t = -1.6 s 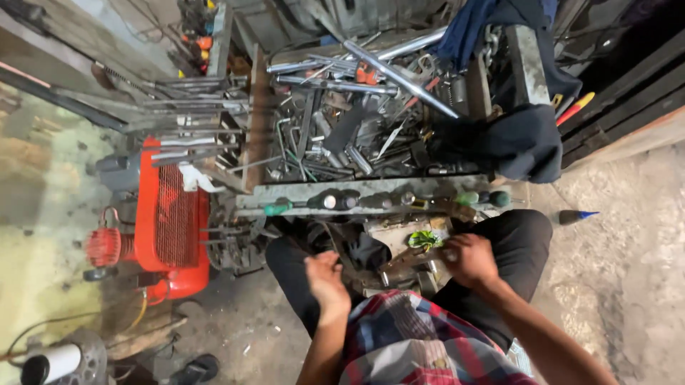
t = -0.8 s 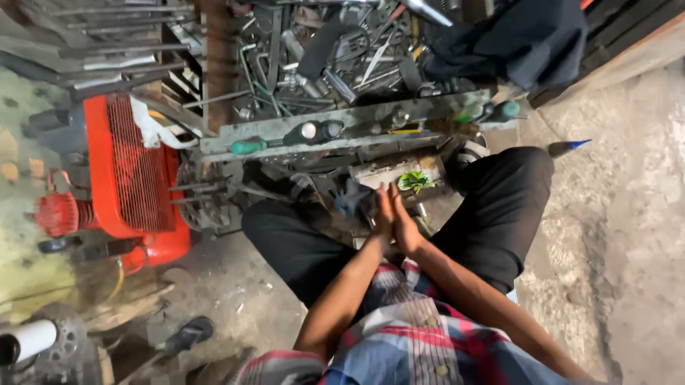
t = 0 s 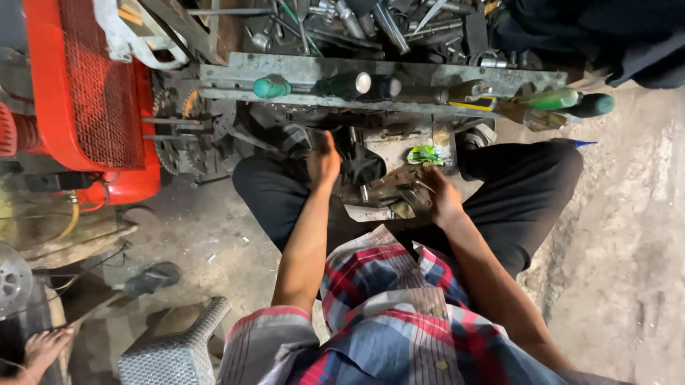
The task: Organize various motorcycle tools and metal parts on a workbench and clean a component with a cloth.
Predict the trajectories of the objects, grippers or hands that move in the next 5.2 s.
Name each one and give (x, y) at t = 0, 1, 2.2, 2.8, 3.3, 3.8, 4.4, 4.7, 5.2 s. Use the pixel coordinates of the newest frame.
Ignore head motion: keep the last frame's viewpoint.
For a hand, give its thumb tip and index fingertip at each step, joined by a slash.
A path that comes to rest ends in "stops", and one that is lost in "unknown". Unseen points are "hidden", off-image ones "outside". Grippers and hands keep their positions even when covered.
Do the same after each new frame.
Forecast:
dark blue-grey cleaning cloth: (362, 164) (364, 139) (391, 156) (398, 179) (368, 167) (384, 164) (376, 177) (388, 172) (379, 179)
left hand: (336, 139)/(339, 154) (359, 132)/(354, 124) (352, 155)/(341, 155) (390, 196)/(391, 184) (344, 167)/(358, 142) (333, 158)/(328, 160) (321, 170)/(313, 156) (327, 169)/(320, 148) (326, 178)/(320, 161)
right hand: (437, 168)/(422, 167) (404, 178)/(397, 175) (423, 157)/(428, 157) (408, 174)/(401, 161) (393, 200)/(385, 191) (431, 151)/(429, 154) (421, 163)/(420, 153) (433, 154)/(432, 148) (428, 167)/(427, 151)

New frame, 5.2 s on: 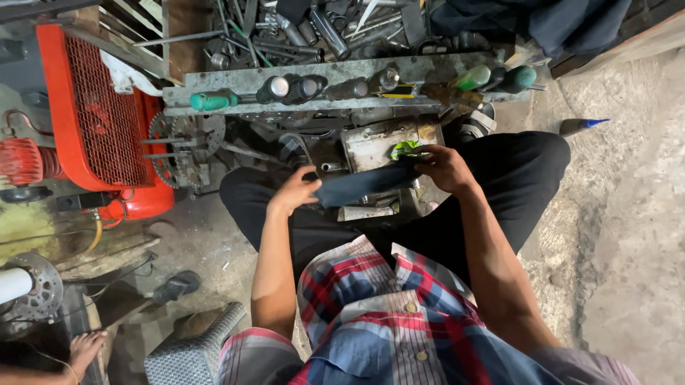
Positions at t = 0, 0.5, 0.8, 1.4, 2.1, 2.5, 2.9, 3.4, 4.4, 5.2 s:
dark blue-grey cleaning cloth: (366, 184) (373, 155) (366, 169) (374, 162) (369, 171) (366, 162) (366, 158) (374, 158) (380, 177) (380, 178)
left hand: (321, 188)/(317, 172) (322, 183)/(319, 164) (319, 175)/(316, 169) (325, 164)/(324, 167) (369, 176)/(371, 170) (365, 176)/(367, 168) (369, 174)/(364, 167) (385, 196)/(383, 183) (312, 161)/(299, 154) (216, 106)/(196, 102)
right hand: (417, 168)/(415, 152) (416, 162)/(415, 145) (419, 158)/(418, 150) (421, 145)/(424, 149) (377, 185)/(371, 171) (373, 185)/(368, 168) (377, 184)/(373, 170) (385, 177)/(380, 161) (387, 177)/(381, 178) (391, 174)/(387, 173)

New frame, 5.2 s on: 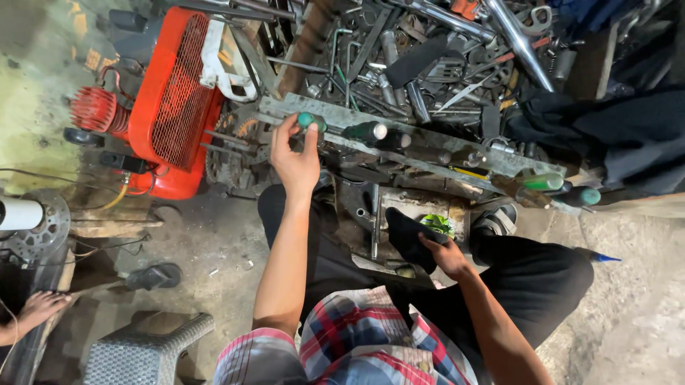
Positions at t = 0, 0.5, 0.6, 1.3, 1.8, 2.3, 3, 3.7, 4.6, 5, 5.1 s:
dark blue-grey cleaning cloth: (410, 237) (409, 239) (407, 239) (404, 234) (405, 230) (404, 223) (402, 213) (402, 213) (411, 243) (400, 258) (399, 258)
L-shaped metal hex key: (589, 210) (589, 210) (589, 210) (589, 210) (589, 210) (589, 210) hidden hidden hidden (382, 239) (381, 239)
left hand: (314, 127)/(298, 117) (327, 134)/(301, 112) (326, 131)/(303, 109) (331, 138)/(314, 117) (335, 141)/(315, 119) (529, 226)/(528, 206) (600, 209)/(593, 202) outside (409, 227)/(408, 223) (390, 225)/(391, 226) (389, 226)/(390, 228)
right hand: (423, 237)/(418, 236) (418, 239)/(414, 242) (417, 240)/(415, 241) (413, 237)/(409, 235) (411, 233)/(405, 233) (414, 240)/(411, 237) (445, 255)/(437, 251) (440, 215)/(432, 212) (416, 248)/(404, 242) (435, 233)/(399, 247) (425, 239)/(398, 246)

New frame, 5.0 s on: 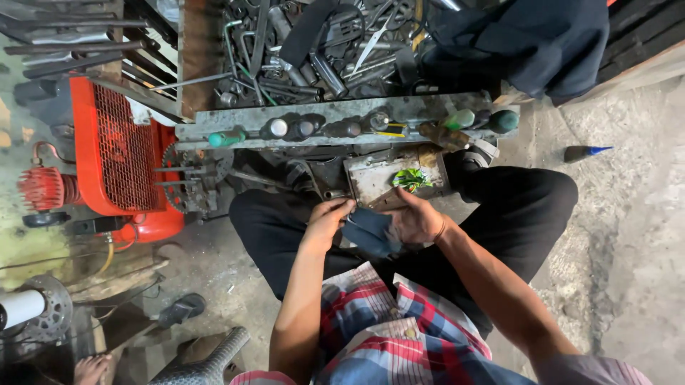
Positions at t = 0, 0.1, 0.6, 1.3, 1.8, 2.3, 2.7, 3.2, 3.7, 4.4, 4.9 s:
dark blue-grey cleaning cloth: (370, 231) (372, 230) (370, 232) (365, 211) (371, 214) (367, 215) (370, 211) (369, 223) (376, 228) (381, 215) (377, 216)
L-shaped metal hex key: (349, 218) (349, 218) (354, 205) (354, 202) (354, 199) (359, 221) (356, 203) (359, 213) (357, 207) (353, 197) (341, 188)
left hand: (351, 203)/(355, 202) (353, 203)/(356, 203) (354, 203)/(354, 201) (366, 218)/(360, 223) (346, 202)/(344, 212) (371, 218)/(370, 225) (350, 207)/(351, 218) (361, 217)/(360, 218) (350, 210)/(348, 211) (353, 199)/(348, 207) (336, 189)/(335, 198)
right hand: (393, 197)/(365, 221) (389, 205)/(368, 219) (370, 220)/(364, 220) (368, 222)/(367, 209) (378, 217)/(381, 206) (375, 222)/(374, 210) (379, 217)/(380, 207) (370, 214)/(366, 214) (386, 217)/(377, 210) (383, 211)/(383, 199) (381, 210)/(382, 202)

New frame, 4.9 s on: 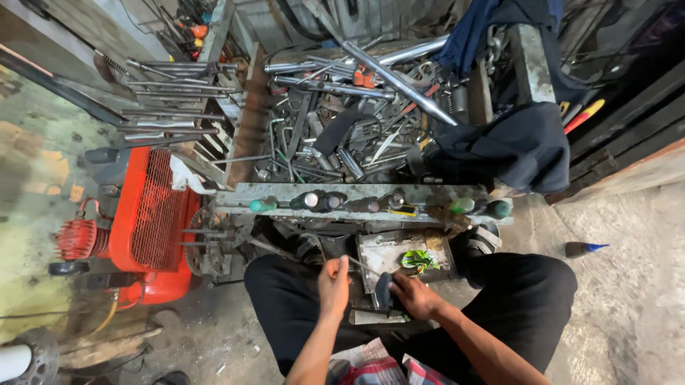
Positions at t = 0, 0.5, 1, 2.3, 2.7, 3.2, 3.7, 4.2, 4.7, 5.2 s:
dark blue-grey cleaning cloth: (385, 293) (380, 292) (403, 283) (412, 314) (398, 316) (427, 269) (393, 264) (397, 266) (403, 281) (415, 280)
L-shaped metal hex key: (353, 262) (366, 275) (357, 264) hidden hidden (384, 265) (387, 288) (384, 283) (378, 288) (385, 289)
left hand: (348, 262)/(347, 271) (355, 270)/(363, 270) (354, 277)/(356, 282) (381, 299)/(376, 297) (368, 290)/(366, 286) (372, 283)/(373, 301) (395, 293)/(396, 303) (379, 288)/(371, 312) (375, 288)/(363, 299) (385, 295)/(380, 302)
right hand: (390, 287)/(391, 280) (387, 294)/(386, 285) (414, 274)/(404, 270) (408, 300)/(408, 294) (395, 301)/(391, 303) (431, 256)/(413, 256) (400, 269)/(397, 272) (404, 273)/(403, 263) (405, 271)/(401, 272) (426, 263)/(416, 266)

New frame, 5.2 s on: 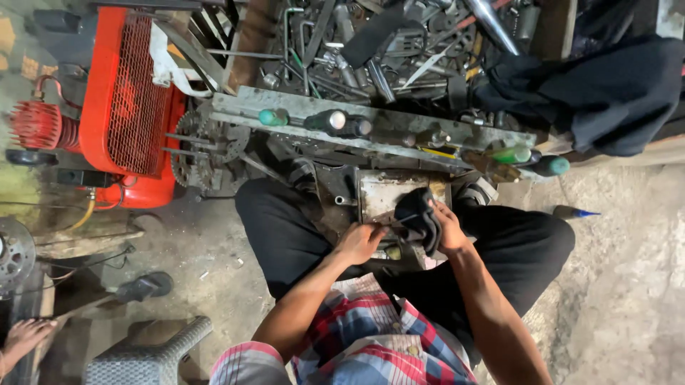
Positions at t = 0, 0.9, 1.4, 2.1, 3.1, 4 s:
dark blue-grey cleaning cloth: (417, 218) (405, 212) (403, 208) (427, 248) (412, 233) (405, 238)
L-shaped metal hex key: (387, 225) (390, 227) (391, 228) (399, 244) (412, 213) (386, 221)
left hand: (387, 230)/(379, 236) (392, 222)/(390, 236) (389, 227)/(373, 246) (393, 246)/(370, 251) (388, 227)/(385, 244) (386, 224)/(389, 218)
right hand: (432, 203)/(422, 205) (418, 212)/(412, 212) (412, 211)/(411, 193) (428, 246)/(423, 234) (430, 220)/(420, 224) (403, 230)/(402, 227)

